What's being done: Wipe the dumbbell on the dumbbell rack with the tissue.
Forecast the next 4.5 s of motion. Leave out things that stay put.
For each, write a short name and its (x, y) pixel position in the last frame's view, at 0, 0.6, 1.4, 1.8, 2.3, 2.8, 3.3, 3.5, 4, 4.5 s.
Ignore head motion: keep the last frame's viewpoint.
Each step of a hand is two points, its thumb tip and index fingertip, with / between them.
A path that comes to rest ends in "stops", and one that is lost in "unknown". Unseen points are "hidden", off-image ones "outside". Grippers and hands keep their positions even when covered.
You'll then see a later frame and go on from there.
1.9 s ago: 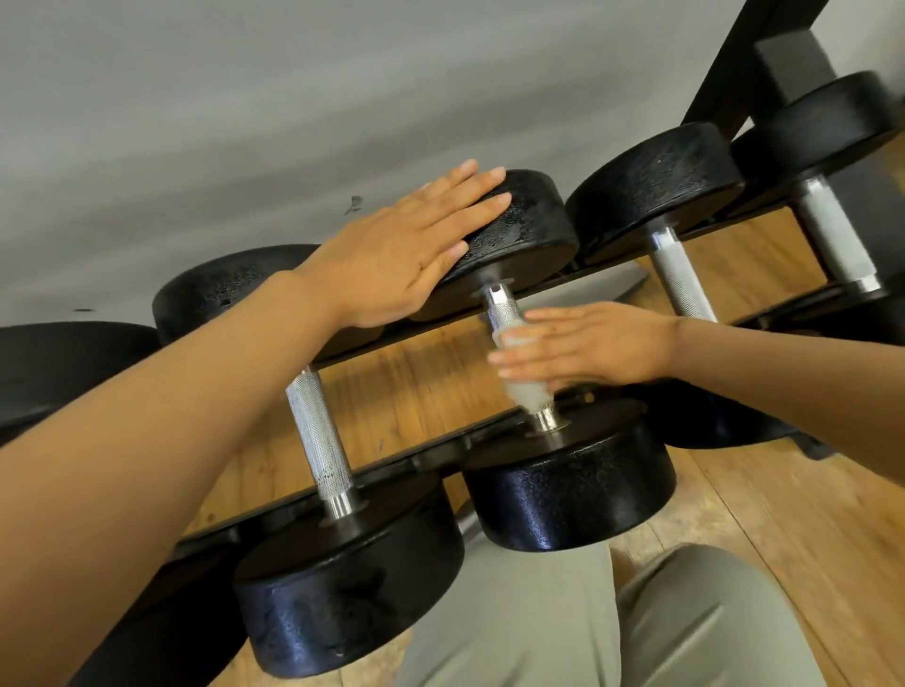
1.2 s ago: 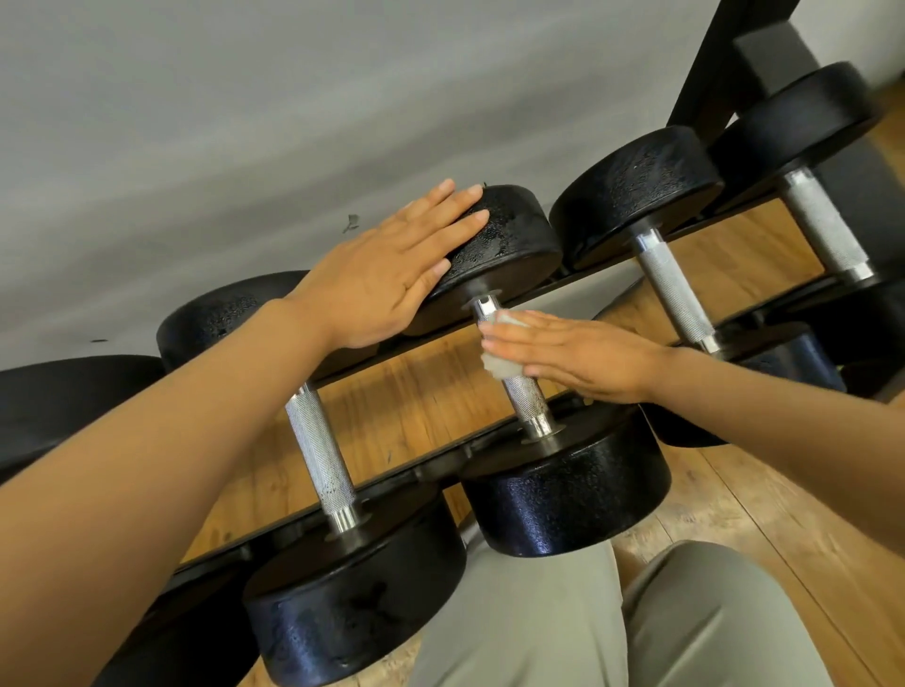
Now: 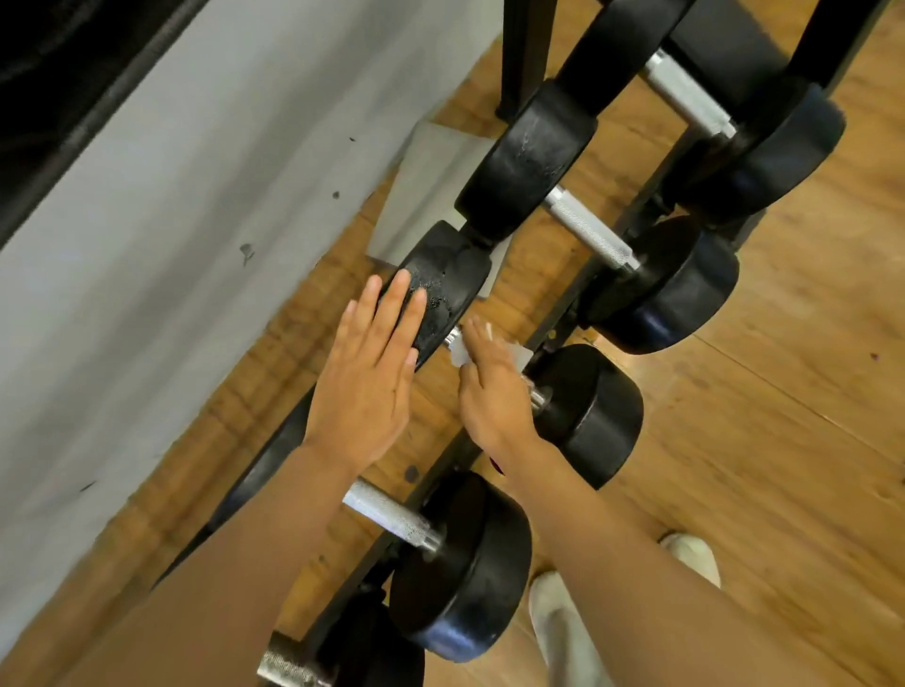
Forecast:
white tissue: (488, 353) (455, 343) (507, 362) (502, 364) (501, 362) (479, 297) (439, 306) (437, 309) (402, 318) (381, 341)
left hand: (407, 345)/(409, 283) (406, 343)/(408, 282) (407, 344)/(409, 284) (406, 346)/(407, 285) (407, 346)/(409, 286) (393, 396)/(378, 338) (354, 437)/(329, 396) (353, 433)/(327, 395) stops
right hand: (470, 361)/(468, 313) (467, 349)/(457, 309) (493, 368)/(511, 341) (500, 370)/(507, 345) (503, 352)/(496, 342) (491, 305)/(480, 259) (459, 318)/(425, 286) (457, 312)/(434, 281) (424, 359)/(387, 336) (408, 389)/(379, 357)

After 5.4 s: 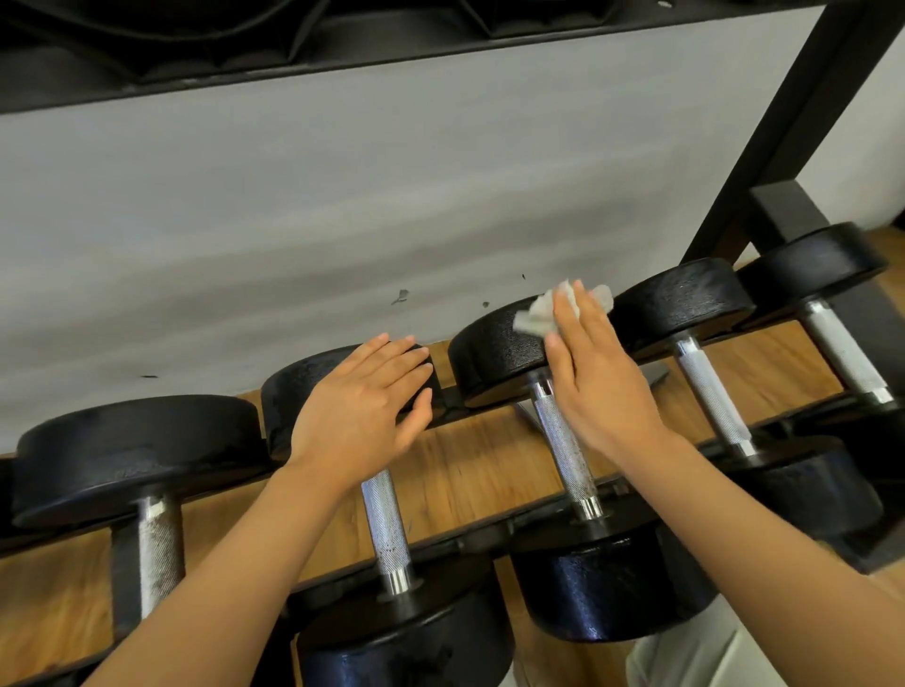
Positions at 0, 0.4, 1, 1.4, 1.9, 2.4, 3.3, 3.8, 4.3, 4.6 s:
white tissue: (554, 309) (587, 331) (554, 305) (536, 304) (527, 315) (548, 316) (369, 341) (417, 359) (366, 342) (372, 375)
left hand: (427, 386)/(424, 362) (426, 388)/(425, 361) (427, 388)/(425, 362) (425, 387)/(423, 361) (425, 390)/(421, 365) (388, 419)/(393, 363) (328, 437)/(302, 376) (323, 437)/(301, 375) (315, 434)/(299, 377) (313, 437)/(300, 374)
right hand: (552, 332)/(559, 286) (592, 356)/(594, 309) (544, 343)/(538, 296) (515, 350)/(513, 301) (529, 334)/(524, 310) (533, 337)/(535, 301) (338, 404)/(367, 338) (417, 359)/(417, 342) (354, 394)/(356, 343) (368, 369)/(369, 317)

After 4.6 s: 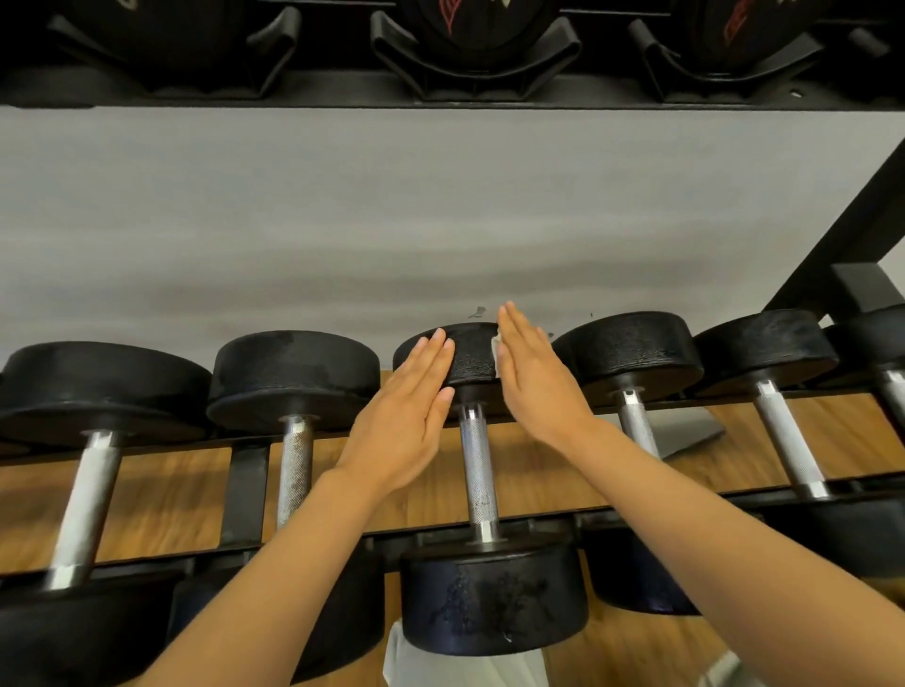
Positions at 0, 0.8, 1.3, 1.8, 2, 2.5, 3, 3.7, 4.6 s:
white tissue: (496, 350) (448, 314) (474, 313) (446, 334) (435, 342) (409, 363) (439, 451) (478, 482) (491, 511)
left hand: (451, 385)/(446, 335) (347, 380)/(338, 338) (344, 377)/(338, 336) (345, 377)/(339, 337) (345, 376)/(339, 337) (345, 376)/(340, 337) (341, 369)/(339, 335) stops
right hand: (498, 343)/(501, 303) (435, 367)/(446, 328) (473, 362)/(475, 318) (443, 362)/(429, 329) (407, 395)/(399, 369) (432, 410)/(406, 383) (481, 478)/(436, 468) (503, 501)/(462, 522) (478, 484)/(461, 476)

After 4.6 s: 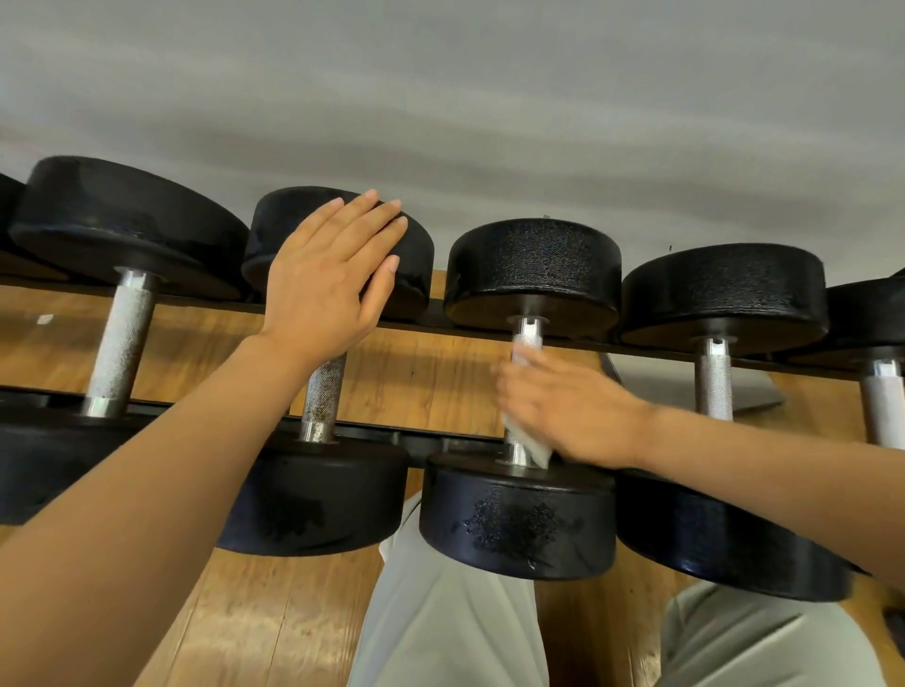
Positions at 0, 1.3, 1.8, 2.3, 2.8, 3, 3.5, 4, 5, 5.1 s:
white tissue: (527, 435) (525, 417) (531, 417) (483, 428) (520, 352) (526, 330) hidden hidden hidden hidden
left hand: (391, 247)/(397, 210) (388, 244)/(395, 209) (387, 242)/(396, 209) (387, 244)/(396, 213) (389, 257)/(393, 213) (387, 259)/(389, 217) (381, 272)/(390, 222) (361, 278)/(391, 239) (353, 281)/(393, 246) (354, 282)/(393, 248)
right hand: (519, 404)/(501, 392) (534, 401)/(500, 378) (535, 394)/(497, 379) (531, 437)/(487, 435) (565, 409)/(527, 331) (501, 400)/(543, 329) (481, 383)/(552, 383) (505, 376)/(543, 385) (506, 378)/(543, 385) (509, 334)/(543, 321)

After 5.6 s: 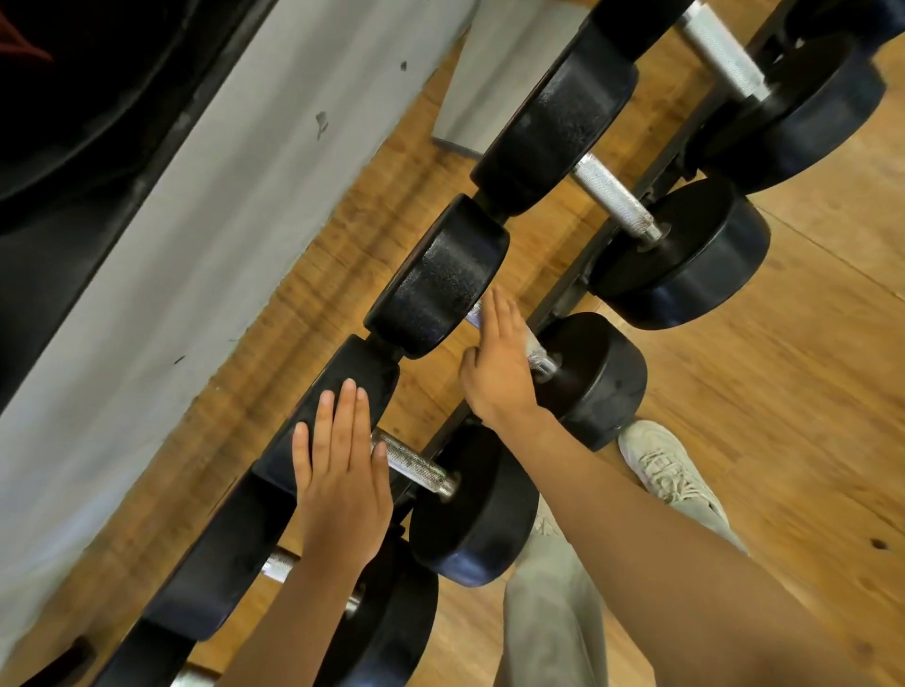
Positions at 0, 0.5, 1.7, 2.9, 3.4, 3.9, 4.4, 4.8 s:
right hand: (475, 341)/(490, 286) (516, 373)/(509, 292) (577, 411)/(576, 366) (541, 450)/(535, 409) (537, 444)/(543, 394) (575, 422)/(582, 368) (574, 413)/(578, 355) (545, 431)/(528, 387)

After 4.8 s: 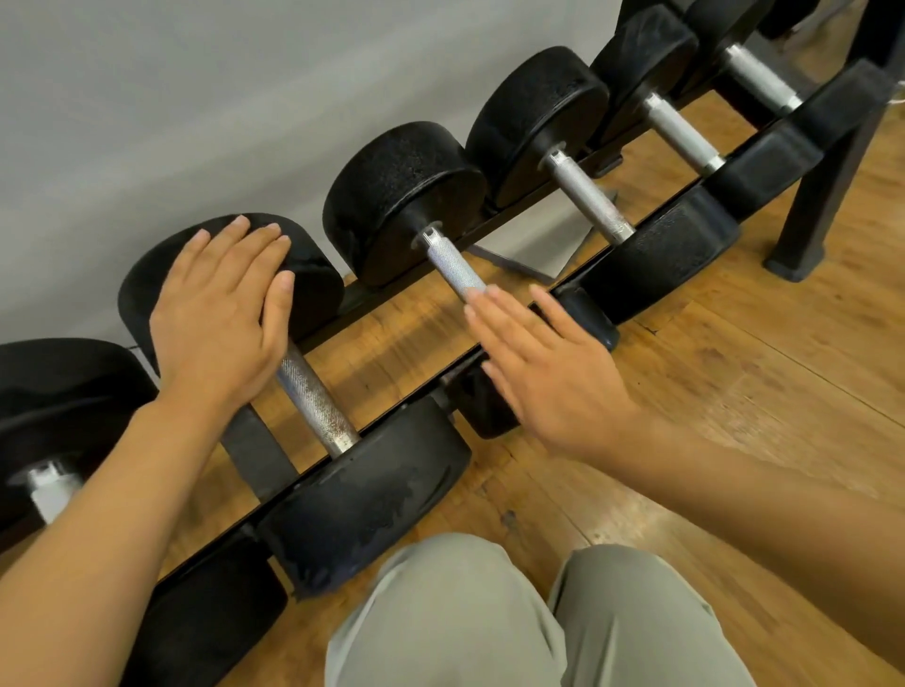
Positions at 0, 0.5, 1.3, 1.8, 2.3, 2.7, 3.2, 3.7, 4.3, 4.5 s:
white tissue: hidden hidden (539, 341) (403, 458) (392, 468) (353, 487) (336, 526) (298, 540) (292, 540) (333, 527)
left hand: (279, 265)/(271, 227) (278, 264)/(270, 227) (279, 264)/(269, 229) (281, 267)/(274, 230) (279, 262)/(275, 231) (277, 262)/(273, 229) (273, 263)/(274, 232) (269, 271)/(277, 233) (245, 300)/(276, 248) (239, 296)/(278, 253)
right hand: (489, 359)/(478, 304) (487, 412)/(449, 364) (526, 356)/(521, 285) (432, 498)/(406, 445) (390, 537)/(392, 452) (366, 562)/(351, 488) (355, 603)/(303, 547) (318, 619)/(285, 563) (305, 554)/(282, 481) (357, 573)/(324, 510)

